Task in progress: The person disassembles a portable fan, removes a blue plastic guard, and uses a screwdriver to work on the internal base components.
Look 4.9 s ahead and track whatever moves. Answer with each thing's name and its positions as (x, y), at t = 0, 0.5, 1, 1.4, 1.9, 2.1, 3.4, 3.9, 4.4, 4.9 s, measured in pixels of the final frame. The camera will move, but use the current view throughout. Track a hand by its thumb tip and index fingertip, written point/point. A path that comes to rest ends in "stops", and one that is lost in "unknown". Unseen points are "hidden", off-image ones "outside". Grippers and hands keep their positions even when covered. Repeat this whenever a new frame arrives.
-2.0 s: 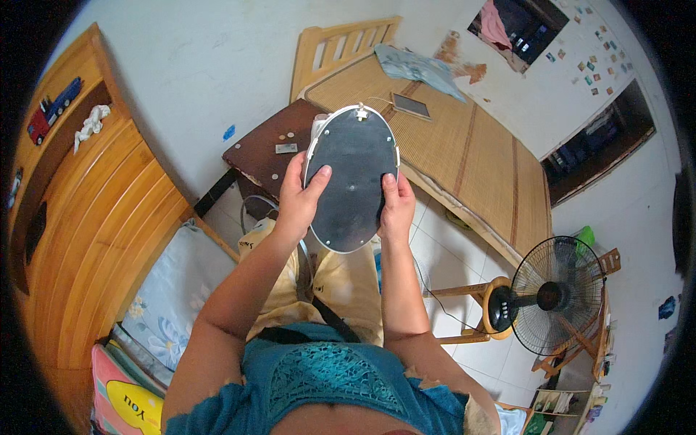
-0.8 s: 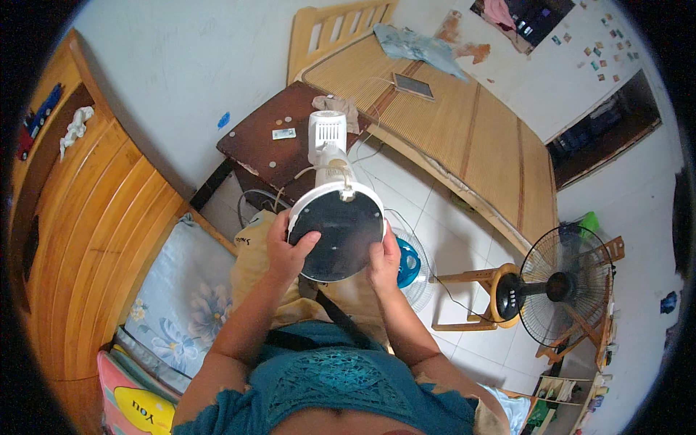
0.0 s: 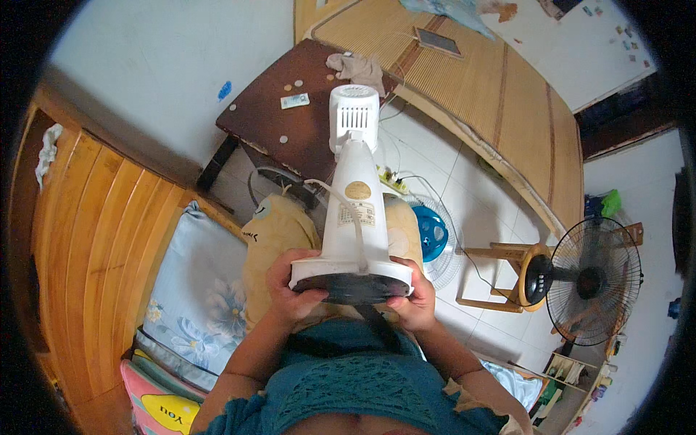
white fan body with black base plate: (355, 217) (351, 207) (335, 210) (333, 201) (330, 211) (317, 201) (301, 116) (346, 154) (374, 148) (386, 140)
black and yellow screwdriver: hidden hidden hidden hidden hidden hidden (422, 404) (485, 326) (486, 215) (449, 197)
left hand: (326, 292)/(309, 253) (327, 274)/(310, 238) (304, 243)/(295, 216) (294, 235)/(289, 212) (296, 257)/(288, 227) (284, 250)/(274, 221) (251, 133)/(258, 112) (314, 157)/(299, 134) (352, 145)/(329, 128) (374, 138)/(345, 129)
right hand: (381, 303)/(390, 260) (382, 288)/(391, 245) (418, 235)/(383, 206) (382, 155)/(347, 173) (357, 150)/(329, 158) (338, 142)/(319, 152) (421, 402)/(418, 405) (476, 333)/(481, 329) (491, 258)/(507, 227) (478, 251)/(487, 211)

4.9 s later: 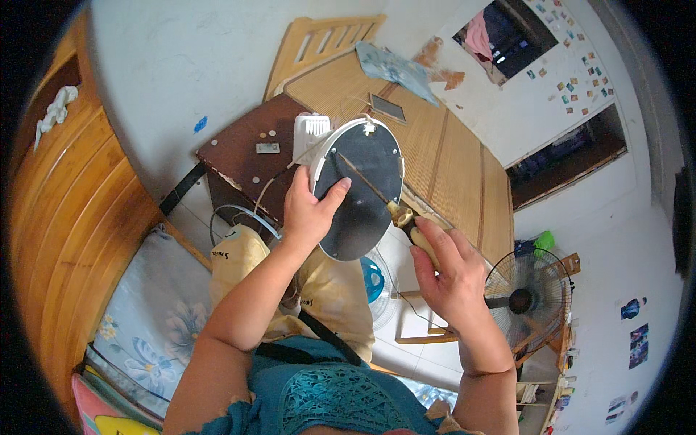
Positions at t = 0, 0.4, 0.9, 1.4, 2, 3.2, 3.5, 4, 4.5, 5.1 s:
black and yellow screwdriver: (400, 215) (399, 211) (412, 194) (410, 189) (408, 191) (396, 189) (385, 180) (385, 179) (385, 183) (441, 204)
left hand: (347, 182)/(324, 175) (352, 182)/(328, 174) (365, 185)/(333, 176) (372, 191)/(341, 177) (370, 189)/(340, 178) (362, 190)/(333, 175) (357, 188)/(331, 175) stops
right hand: (419, 250)/(424, 220) (418, 247)/(420, 219) (438, 220)/(444, 214) (446, 221)/(439, 195) (446, 228)/(433, 187) (432, 232)/(432, 201) (429, 219)/(424, 188) (430, 217)/(428, 187) (432, 230)/(424, 193) (476, 244)/(479, 216)

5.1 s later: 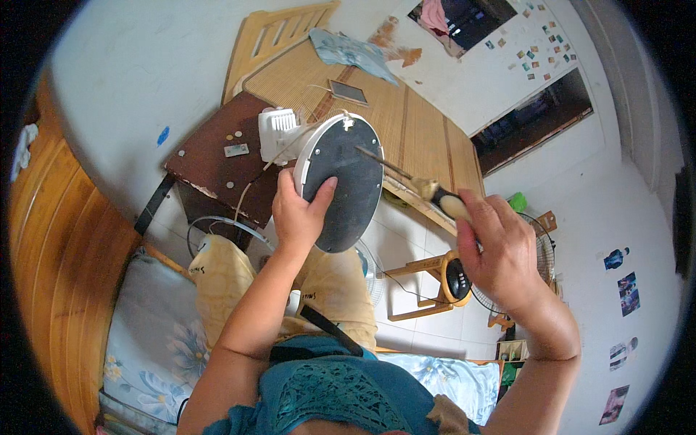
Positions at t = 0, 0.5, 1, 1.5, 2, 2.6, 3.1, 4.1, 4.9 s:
right hand: (465, 223)/(466, 197) (465, 217)/(469, 197) (460, 213)/(464, 193) (461, 212)/(464, 192) (464, 196)/(452, 204) (463, 206)/(456, 202) (462, 209)/(457, 200) (471, 196)/(457, 218) (459, 215)/(456, 206)

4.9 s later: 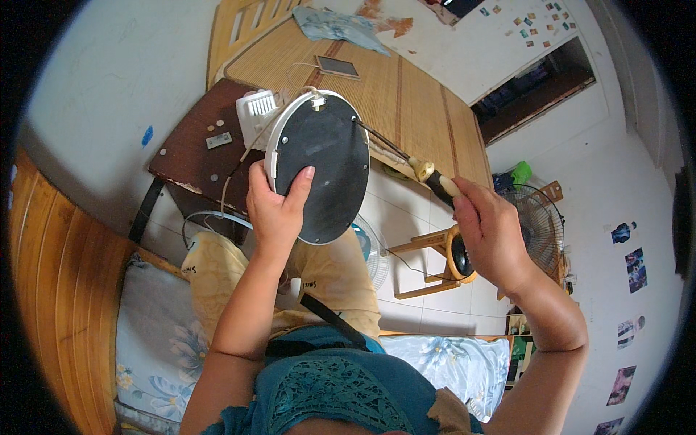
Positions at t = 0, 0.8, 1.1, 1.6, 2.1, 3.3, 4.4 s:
black and yellow screwdriver: (424, 171) (423, 168) (429, 160) (435, 154) (435, 151) (433, 159) (369, 94)
left hand: (311, 169)/(282, 166) (312, 170)/(281, 163) (313, 171)/(282, 164) (313, 172)/(286, 158) (316, 171)/(284, 165) (309, 164)/(283, 159) (317, 161)/(288, 151)
right hand: (459, 198)/(455, 186) (453, 190)/(450, 200) (461, 196)/(458, 164) (463, 185)/(469, 159) (463, 182)/(473, 158) (453, 186)/(467, 171) (364, 118)/(377, 118)

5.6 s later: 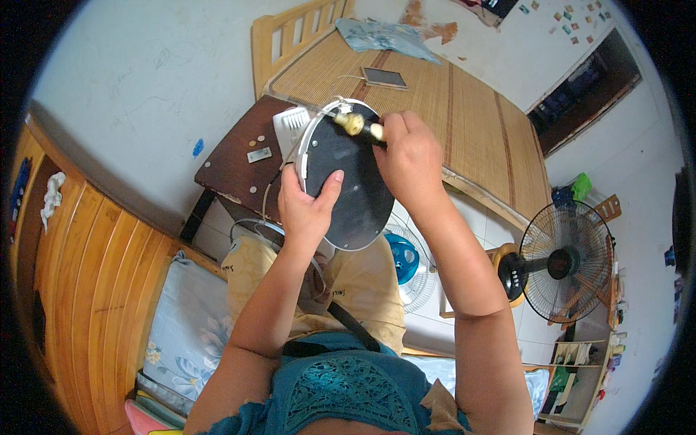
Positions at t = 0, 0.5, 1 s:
black and yellow screwdriver: (353, 124) (445, 118) (495, 263)
right hand: (382, 142)/(388, 129) (411, 146)/(416, 144) (469, 272)/(471, 273)

